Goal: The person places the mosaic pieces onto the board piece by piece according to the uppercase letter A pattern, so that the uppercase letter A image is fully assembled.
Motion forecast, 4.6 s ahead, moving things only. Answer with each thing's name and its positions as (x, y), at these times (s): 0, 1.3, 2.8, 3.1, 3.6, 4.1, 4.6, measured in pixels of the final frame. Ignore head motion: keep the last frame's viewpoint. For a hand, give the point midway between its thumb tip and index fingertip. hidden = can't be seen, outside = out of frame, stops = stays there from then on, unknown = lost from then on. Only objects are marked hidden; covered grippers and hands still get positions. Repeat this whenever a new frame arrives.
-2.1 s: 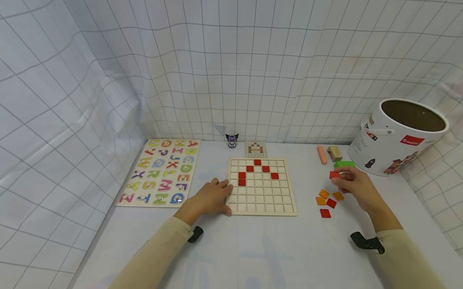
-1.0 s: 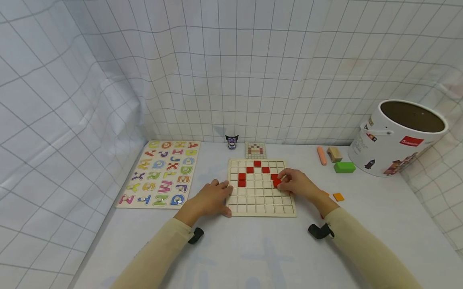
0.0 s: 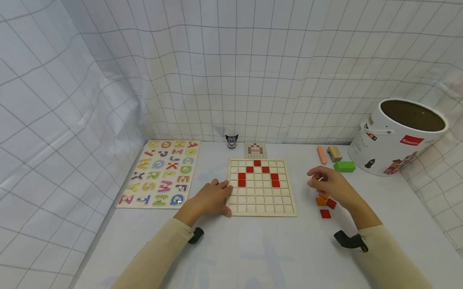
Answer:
red square mosaic tile: (331, 204) (331, 204) (335, 199) (323, 193) (322, 192) (327, 191) (330, 196)
right hand: (299, 179) (323, 206) (323, 199) (323, 188) (312, 193) (318, 188) (320, 195)

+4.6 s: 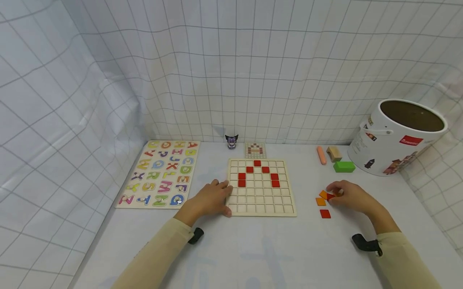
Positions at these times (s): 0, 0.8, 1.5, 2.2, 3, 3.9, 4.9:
red square mosaic tile: (330, 196) (316, 178) (281, 189) (277, 192) stops
red square mosaic tile: (326, 214) (326, 214) (326, 214) (326, 214) (325, 214) (326, 216) (290, 190)
right hand: (319, 195) (306, 178) (273, 189) (280, 192) (317, 216) (315, 217) (280, 191)

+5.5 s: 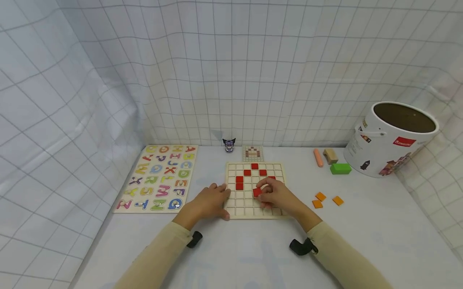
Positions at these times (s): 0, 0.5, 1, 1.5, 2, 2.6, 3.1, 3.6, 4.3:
red square mosaic tile: (258, 193) (240, 194) stops
orange square mosaic tile: (338, 201) (338, 201) (338, 201) (338, 201) (338, 200) (340, 199) (338, 193) (294, 180) (265, 186)
right hand: (249, 193) (232, 195) (232, 194) (289, 188) (327, 203) (330, 200) (329, 190) (287, 180) (257, 187)

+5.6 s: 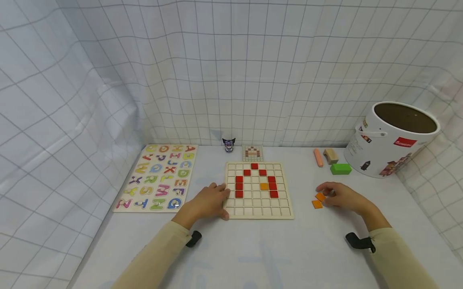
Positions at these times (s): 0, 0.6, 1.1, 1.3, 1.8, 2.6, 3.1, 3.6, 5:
orange square mosaic tile: (320, 197) (321, 195) (320, 193) (316, 185) (277, 182) (256, 186) stops
orange square mosaic tile: (317, 204) (317, 204) (317, 204) (317, 204) (317, 204) (317, 204) (317, 204) (317, 204) (308, 182)
right hand: (311, 197) (312, 197) (310, 192) (307, 184) (269, 182) (249, 186) (277, 186) (309, 208) (298, 184)

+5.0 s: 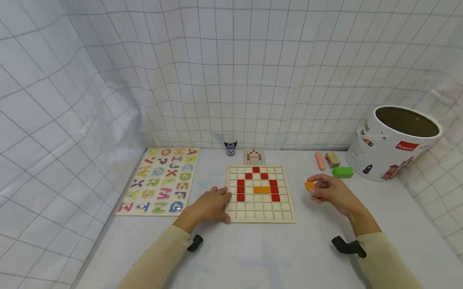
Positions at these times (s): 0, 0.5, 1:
orange square mosaic tile: (310, 185) (272, 183) (250, 189)
right hand: (300, 187) (265, 184) (243, 190)

